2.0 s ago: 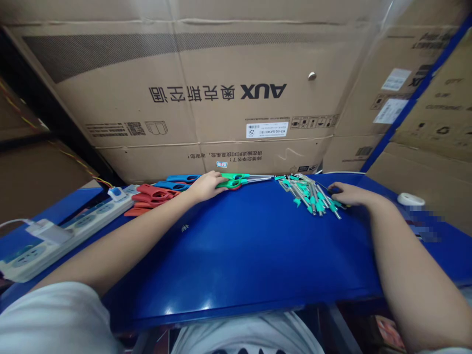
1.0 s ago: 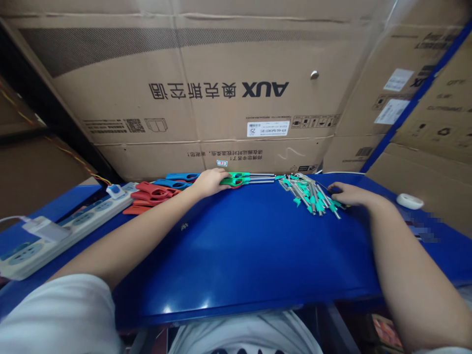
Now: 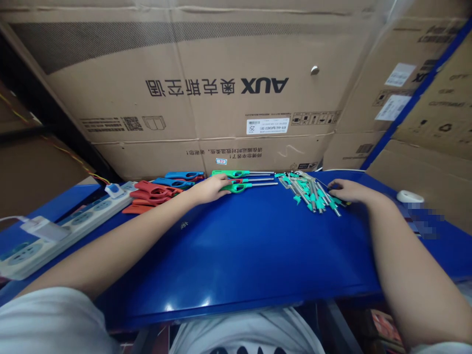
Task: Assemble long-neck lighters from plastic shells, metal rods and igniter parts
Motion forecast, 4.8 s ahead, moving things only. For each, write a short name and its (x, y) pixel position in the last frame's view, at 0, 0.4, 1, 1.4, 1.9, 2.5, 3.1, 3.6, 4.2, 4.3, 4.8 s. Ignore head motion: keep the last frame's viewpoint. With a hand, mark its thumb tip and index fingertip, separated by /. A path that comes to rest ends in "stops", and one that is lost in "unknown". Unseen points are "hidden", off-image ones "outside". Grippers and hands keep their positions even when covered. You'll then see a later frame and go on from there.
left hand: (229, 192)/(233, 186) (230, 193)/(232, 187) (219, 177)/(222, 173) (217, 177)/(219, 173) (218, 176)/(219, 174) (219, 176)/(219, 173) (221, 176)/(220, 174) (220, 176)/(219, 173) (229, 192)/(228, 186) (226, 194)/(225, 190) (222, 192)/(220, 186)
right hand: (331, 194)/(326, 190) (329, 193)/(326, 190) (329, 193)/(326, 189) (329, 192)/(327, 190) (270, 189)/(268, 182) (251, 186)/(253, 173) (245, 188)/(250, 175) (246, 188)/(250, 176) (250, 187)/(250, 183) (251, 188)/(250, 186) (250, 188)/(251, 188)

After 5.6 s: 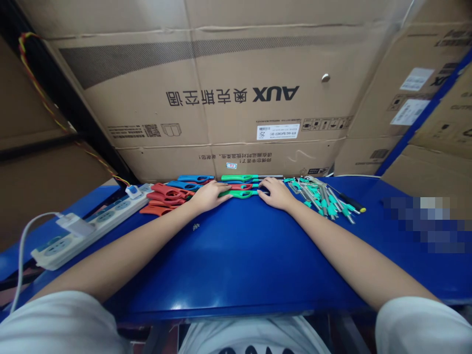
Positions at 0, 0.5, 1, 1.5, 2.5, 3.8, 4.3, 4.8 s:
red lighter shell half: hidden hidden (170, 198) (258, 225) (251, 225) (264, 244) (266, 245) (258, 237)
orange lighter shell half: hidden hidden (171, 195) (257, 223) (250, 222) (253, 217) stops
left hand: (232, 196)/(234, 189) (189, 191)/(184, 187) (182, 196)/(177, 201) (258, 228)/(254, 228) (245, 229)/(247, 221) (249, 229)/(249, 217) (254, 253)/(251, 247) (248, 246)/(244, 238)
right hand: (258, 191)/(258, 189) (264, 205)/(271, 209) (264, 214)/(274, 217) (275, 211)/(263, 206) (270, 234)/(274, 228) (288, 199)/(282, 197) (321, 194)/(327, 193) (323, 189)/(326, 188)

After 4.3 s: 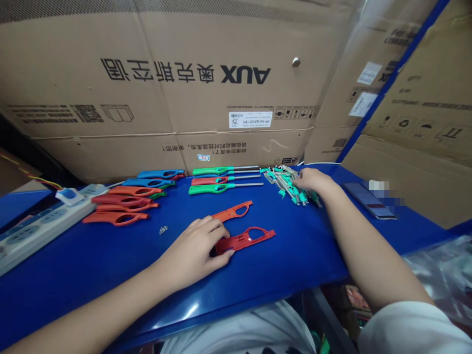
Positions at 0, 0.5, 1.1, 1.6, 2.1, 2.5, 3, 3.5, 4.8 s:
red lighter shell half: (243, 240) (235, 234) (233, 231) (233, 231) (233, 232) (233, 231) (228, 231) stops
metal rod with green tip and igniter wires: hidden hidden (305, 153) (301, 158) (295, 170) (297, 157) (280, 162) (233, 222) (229, 227)
left hand: (231, 251)/(228, 245) (225, 244)/(220, 237) (220, 238)/(220, 232) (220, 238)/(219, 233) (219, 238)/(219, 234) (220, 238)/(219, 233) (218, 236)/(217, 229) (217, 204)/(229, 226) (226, 235)/(228, 230)
right hand: (294, 183)/(299, 181) (295, 178)/(298, 177) (301, 156)/(305, 155) (294, 155)/(295, 159) (287, 171)/(288, 174) (292, 155)/(292, 161) (275, 161)/(276, 168) (234, 223)/(230, 224) (236, 228)/(233, 230)

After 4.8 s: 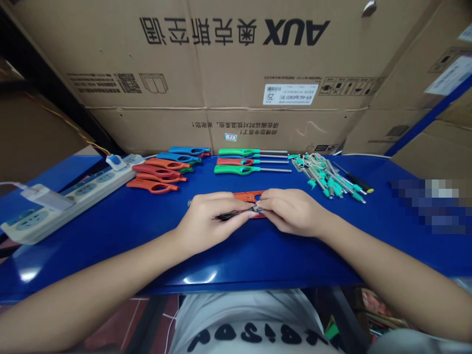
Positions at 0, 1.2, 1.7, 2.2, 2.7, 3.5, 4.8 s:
metal rod with green tip and igniter wires: (257, 207) (256, 210) (262, 215) (260, 214) (273, 201) (284, 206) (283, 211)
left hand: (254, 215)/(256, 211) (252, 218)/(256, 214) (254, 221)/(257, 219) (254, 223)/(255, 222) (256, 222)/(257, 206) (251, 210)/(254, 210) (251, 210)/(252, 212)
right hand: (263, 210)/(260, 212) (266, 210)/(259, 211) (265, 224)/(266, 224) (255, 223)/(278, 228) (273, 205)/(293, 211) (290, 206)/(294, 208) (299, 205)/(298, 213)

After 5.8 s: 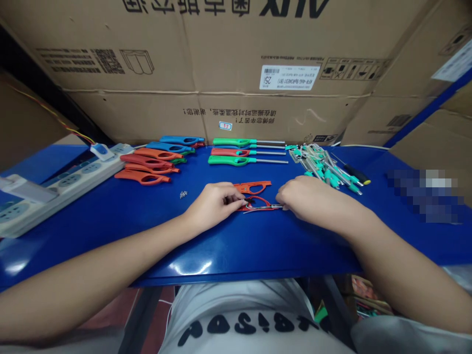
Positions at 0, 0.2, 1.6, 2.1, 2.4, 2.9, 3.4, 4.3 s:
metal rod with green tip and igniter wires: (277, 206) (277, 205) (277, 204) (266, 206) (263, 207) (260, 207) (261, 208) (266, 203)
left hand: (246, 202)/(245, 204) (247, 202)/(244, 205) (240, 205)/(240, 207) (240, 209)/(247, 197) (244, 211)/(248, 197) (246, 210)/(250, 206) (243, 211)/(252, 206) (245, 212)/(257, 210)
right hand: (291, 201)/(290, 211) (292, 201)/(290, 210) (266, 204)/(283, 202) (260, 201)/(260, 203) (257, 201)/(258, 205) (258, 202)/(256, 204) (259, 214)/(254, 214) (268, 202)/(263, 200)

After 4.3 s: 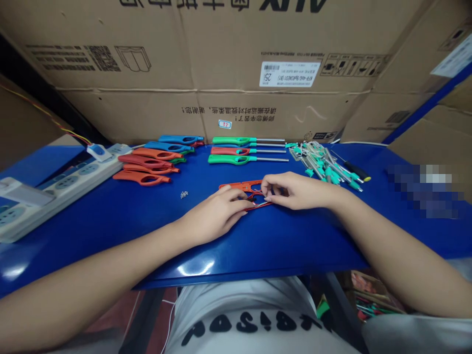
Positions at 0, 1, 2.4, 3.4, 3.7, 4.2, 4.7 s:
metal rod with green tip and igniter wires: (268, 202) (273, 201) (275, 200) (273, 201) (273, 202) (275, 201) (290, 196)
left hand: (247, 211)/(259, 208) (248, 211)/(261, 205) (238, 215)/(258, 206) (244, 212)/(255, 210) stops
right hand: (270, 201)/(265, 199) (270, 207)/(265, 203) (277, 203)/(271, 202) (272, 204)/(268, 206) (274, 205)/(267, 207) (273, 203)/(267, 207) (302, 168)/(305, 169)

